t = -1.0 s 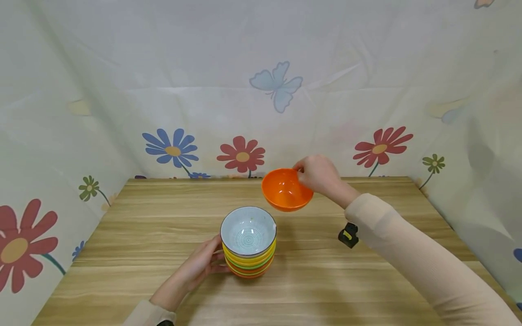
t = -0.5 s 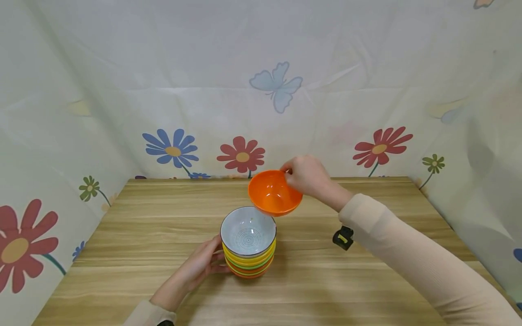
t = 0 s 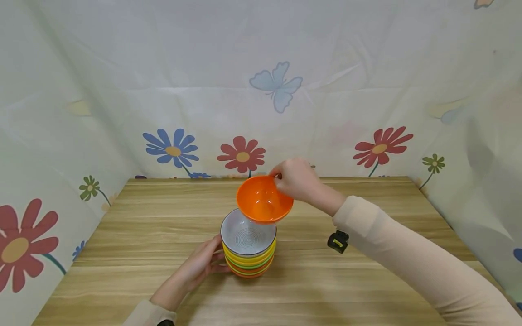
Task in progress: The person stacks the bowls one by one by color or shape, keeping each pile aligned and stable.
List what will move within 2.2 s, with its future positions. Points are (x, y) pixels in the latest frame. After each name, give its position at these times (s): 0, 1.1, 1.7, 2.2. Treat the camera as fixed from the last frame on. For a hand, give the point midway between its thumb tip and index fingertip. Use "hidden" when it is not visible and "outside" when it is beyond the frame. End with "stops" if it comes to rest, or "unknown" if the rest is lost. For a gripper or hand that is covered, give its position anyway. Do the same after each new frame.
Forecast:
orange plastic bowl: (264, 200) (248, 223) (249, 227) hidden
right hand: (276, 178) (261, 196) (262, 200) unknown

